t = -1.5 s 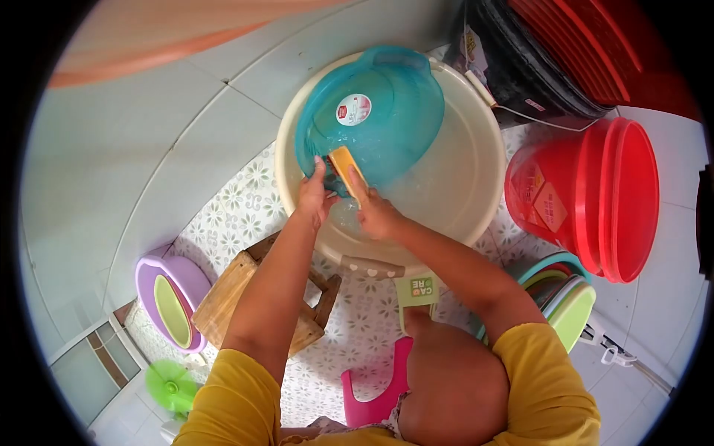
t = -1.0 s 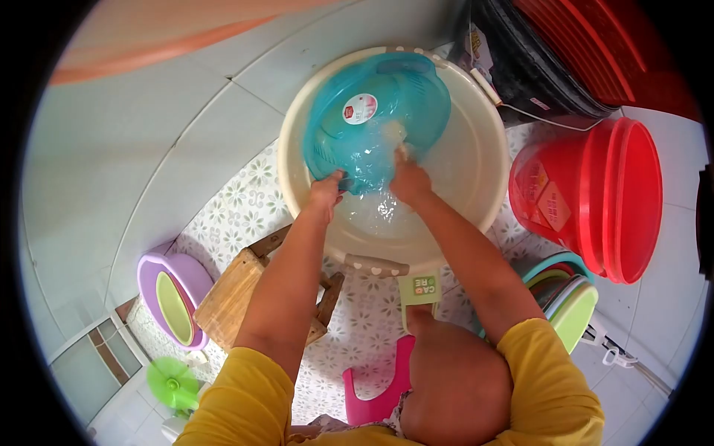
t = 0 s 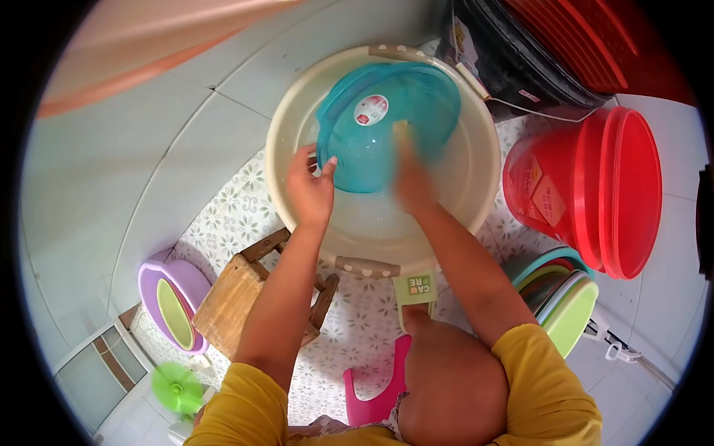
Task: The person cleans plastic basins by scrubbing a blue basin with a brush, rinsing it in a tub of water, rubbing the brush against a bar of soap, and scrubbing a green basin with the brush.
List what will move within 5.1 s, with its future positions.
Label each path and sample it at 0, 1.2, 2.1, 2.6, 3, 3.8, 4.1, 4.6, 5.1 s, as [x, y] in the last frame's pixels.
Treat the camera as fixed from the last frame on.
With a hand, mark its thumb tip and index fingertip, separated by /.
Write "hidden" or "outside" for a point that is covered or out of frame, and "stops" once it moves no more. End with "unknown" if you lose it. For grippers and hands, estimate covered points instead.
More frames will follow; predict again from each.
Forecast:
translucent teal-blue plastic basin: [386, 125] [387, 133] [388, 143] [371, 172] [382, 182] [377, 163] [369, 161] [264, 227] [261, 259]
wooden scrub brush with red and white bristles: [403, 145] [348, 189] [391, 121] [425, 182] [455, 216] [430, 226] [420, 230] [428, 222] [425, 205]
left hand: [330, 157]/[315, 149] [338, 199]/[335, 189] [347, 189]/[343, 187] [334, 176]/[327, 147] [372, 258]/[404, 237] [327, 230]/[331, 236] [314, 198]/[338, 197] [205, 288]/[222, 274] [228, 307]/[235, 290]
right hand: [396, 177]/[403, 140] [341, 209]/[354, 162] [400, 153]/[392, 114] [412, 186]/[422, 151] [456, 172]/[445, 170] [445, 173]/[439, 171] [442, 186]/[430, 186] [426, 219]/[421, 211] [420, 234]/[443, 204]

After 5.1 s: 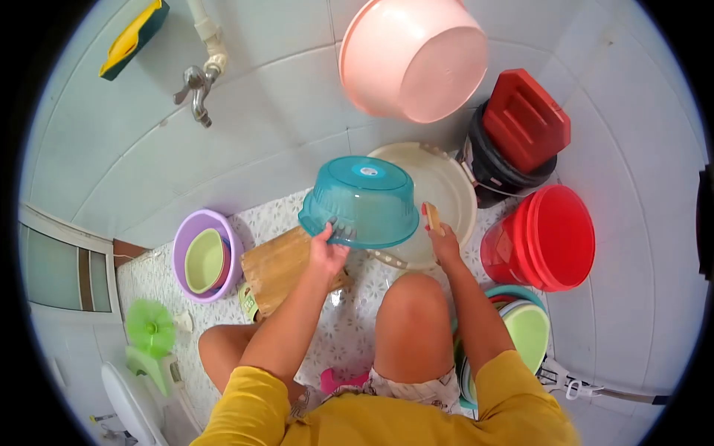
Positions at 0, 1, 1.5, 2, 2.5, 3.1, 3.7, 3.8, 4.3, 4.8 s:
translucent teal-blue plastic basin: [361, 202] [330, 196] [340, 179] [352, 169] [349, 170] [344, 183] [355, 200] [354, 199] [344, 183] [300, 198]
wooden scrub brush with red and white bristles: [432, 220] [408, 185] [416, 180] [414, 183] [410, 182] [408, 183] [400, 176] [401, 173] [397, 167] [358, 164]
left hand: [326, 221]/[333, 216] [306, 188]/[319, 187] [316, 168]/[339, 174] [328, 168]/[345, 172] [330, 175]/[343, 178] [299, 184]/[319, 184] [333, 214]/[341, 199] [334, 213]/[343, 199] [316, 198]/[322, 184] [279, 208]/[291, 198]
right hand: [427, 231]/[440, 224] [393, 236]/[400, 205] [385, 217]/[405, 194] [384, 220]/[403, 197] [381, 220]/[401, 197] [403, 216]/[406, 189] [393, 206]/[401, 177] [399, 204]/[402, 177] [392, 199]/[397, 170] [356, 202]/[362, 166]

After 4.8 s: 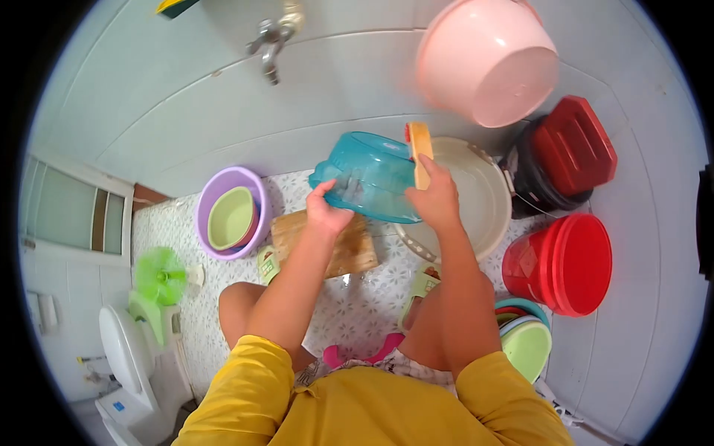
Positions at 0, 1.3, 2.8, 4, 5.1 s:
translucent teal-blue plastic basin: [368, 177] [216, 213] [223, 212] stops
wooden scrub brush with red and white bristles: [421, 154] [257, 220] [522, 329] hidden [585, 388]
light green basin with cartoon rabbit: [525, 351] [525, 351] [525, 351] outside [618, 332]
left hand: [329, 181]/[342, 173] [232, 244]/[232, 234] [521, 317]/[518, 308] [558, 444]/[566, 444] [571, 327]/[583, 298]
right hand: [412, 190]/[424, 156] [265, 223]/[259, 216] [518, 328]/[517, 319] [552, 427]/[556, 414] [581, 390]/[583, 376]

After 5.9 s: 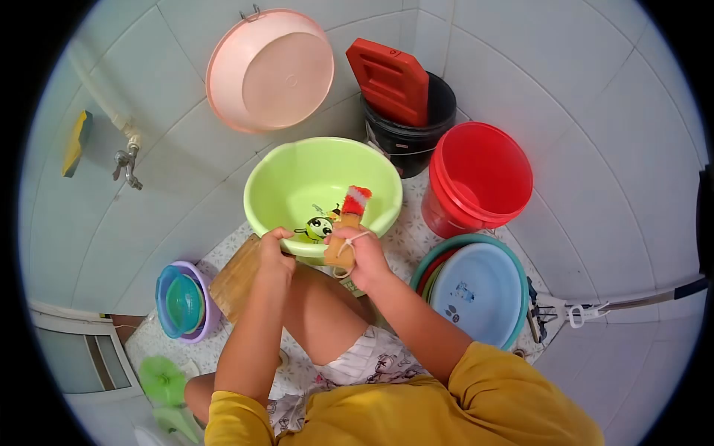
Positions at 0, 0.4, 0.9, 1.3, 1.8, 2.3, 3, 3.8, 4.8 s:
wooden scrub brush with red and white bristles: [348, 225] [264, 231] [239, 299] [243, 315] [243, 292] [241, 305] [237, 289] [210, 302] [344, 193]
light green basin with cartoon rabbit: [324, 198] [245, 216] [212, 286] [223, 297] [230, 292] [226, 292] [233, 283] stops
left hand: [289, 231]/[287, 221] [225, 254]/[221, 246] [215, 335]/[210, 323] [227, 349]/[220, 338] [212, 340]/[209, 332] [228, 350]/[222, 339] [220, 340]/[218, 339] [220, 310]/[215, 299] [318, 202]/[316, 202]
right hand: [338, 230]/[336, 225] [255, 234]/[255, 235] [237, 311]/[239, 303] [242, 323]/[247, 319] [244, 308]/[244, 295] [240, 317]/[244, 306] [234, 298]/[238, 290] [222, 331]/[217, 311] [338, 204]/[342, 191]

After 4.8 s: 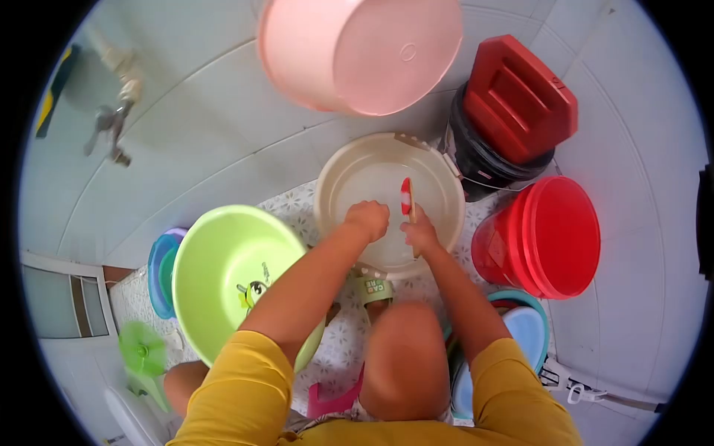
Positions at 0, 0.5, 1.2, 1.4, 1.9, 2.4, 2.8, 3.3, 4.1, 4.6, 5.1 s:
wooden scrub brush with red and white bristles: [411, 212] [401, 213] [386, 204] [376, 192] [211, 286] [255, 263] [248, 261] [251, 293] [246, 294] [229, 275] [226, 278]
light green basin with cartoon rabbit: [243, 284] [243, 284] [243, 284] [243, 284] [243, 284] [243, 292] [230, 273] [203, 319] [227, 270] [238, 281] [215, 297]
left hand: [383, 221]/[379, 219] [380, 231]/[382, 229] [350, 196]/[357, 184] [256, 226]/[261, 214] [218, 325]/[215, 308] [215, 298]/[198, 269] [220, 305]/[219, 286] [219, 375]/[224, 369] [267, 346]/[277, 333] [213, 333]/[205, 319] [170, 286]/[152, 276]
right hand: [400, 225]/[407, 208] [404, 226]/[412, 228] [387, 223]/[394, 218] [381, 215]/[390, 206] [240, 314]/[239, 272] [273, 273]/[272, 256] [264, 268]/[268, 254] [269, 303]/[278, 293] [258, 305]/[265, 290] [239, 281]/[245, 258] [224, 283]/[232, 261]

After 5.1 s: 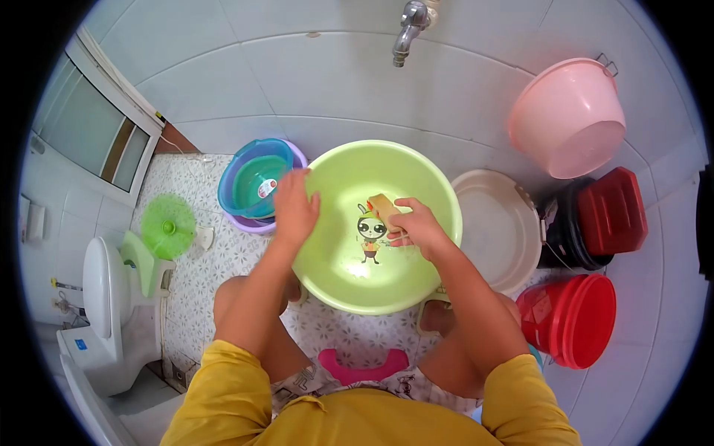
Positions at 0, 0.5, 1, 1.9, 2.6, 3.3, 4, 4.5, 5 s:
wooden scrub brush with red and white bristles: [387, 216] [360, 207] [381, 215] [382, 213] [369, 216] [368, 218] [381, 209] [334, 208] [334, 200]
left hand: [318, 190]/[306, 168] [362, 213]/[371, 218] [388, 235]/[387, 222] [373, 211]/[367, 203] [360, 185]/[356, 175] [359, 188]/[359, 179] [380, 218]/[368, 206] [326, 220]/[324, 191] [324, 222]/[325, 190]
right hand: [391, 219]/[396, 205] [372, 218]/[384, 207] [388, 212]/[390, 212] [380, 208]/[405, 170] [367, 226]/[381, 169] [367, 226]/[380, 170] [376, 206]/[413, 167] [413, 224]/[401, 190] [403, 288]/[406, 173]

